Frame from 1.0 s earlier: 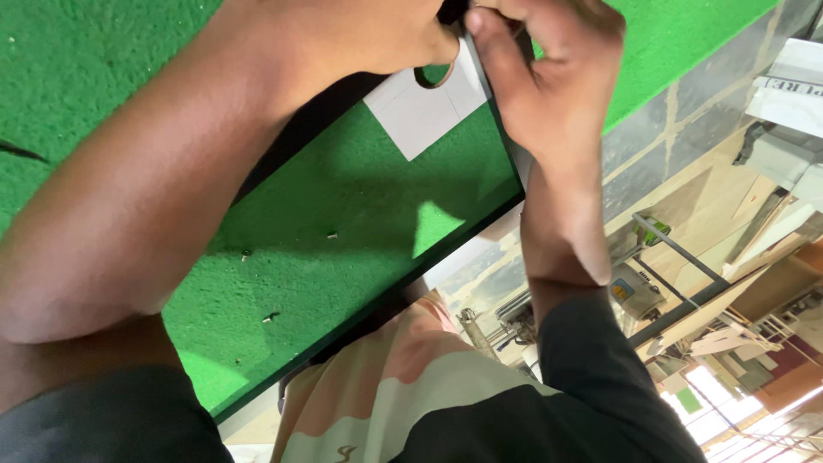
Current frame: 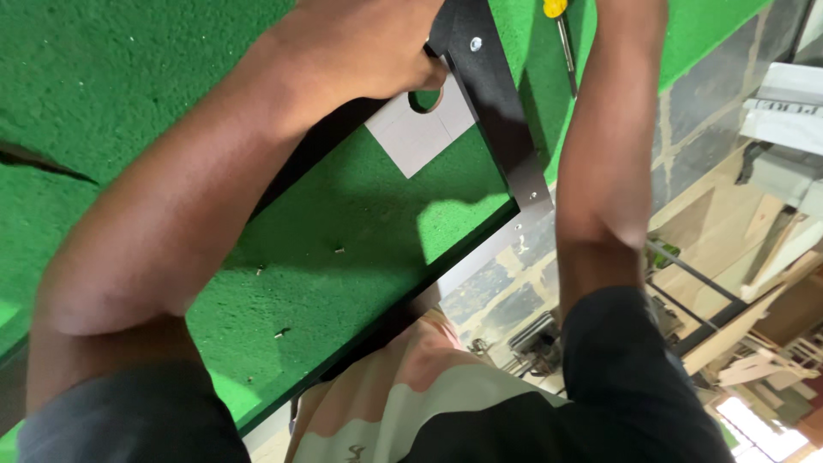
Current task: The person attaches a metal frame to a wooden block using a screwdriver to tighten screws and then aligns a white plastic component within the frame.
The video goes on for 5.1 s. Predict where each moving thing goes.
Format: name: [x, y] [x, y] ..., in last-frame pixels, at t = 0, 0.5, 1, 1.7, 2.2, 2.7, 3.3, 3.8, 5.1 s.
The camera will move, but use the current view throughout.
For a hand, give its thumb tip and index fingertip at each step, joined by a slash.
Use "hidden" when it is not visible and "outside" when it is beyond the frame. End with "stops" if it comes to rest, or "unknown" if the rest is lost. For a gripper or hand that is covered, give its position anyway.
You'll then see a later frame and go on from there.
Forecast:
green-handled screwdriver with yellow collar: hidden [705, 89] [626, 50] [578, 47] [566, 92] [544, 104] [574, 110] [549, 83] [586, 84]

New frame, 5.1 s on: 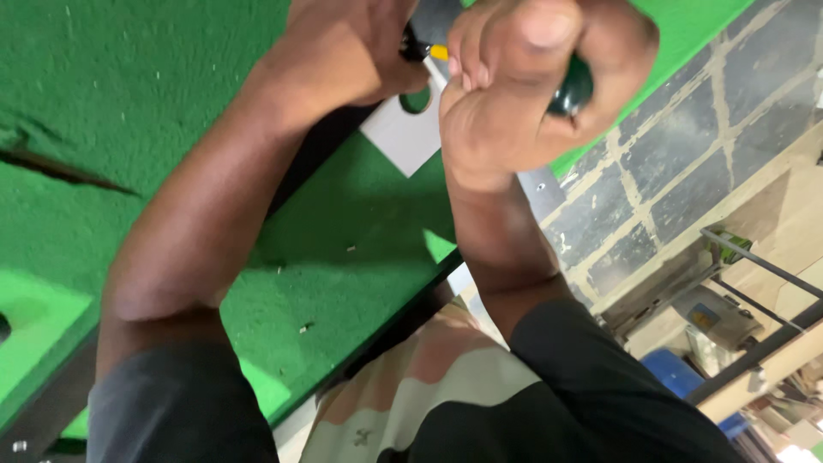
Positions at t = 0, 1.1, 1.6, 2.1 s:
green-handled screwdriver with yellow collar: [514, 72] [494, 72] [496, 94] [494, 80]
small silver screw: [405, 45] hidden hidden [399, 67]
right hand: [536, 40]/[523, 23] [541, 58]/[540, 62] [494, 50]/[492, 40] [517, 88]/[551, 73]

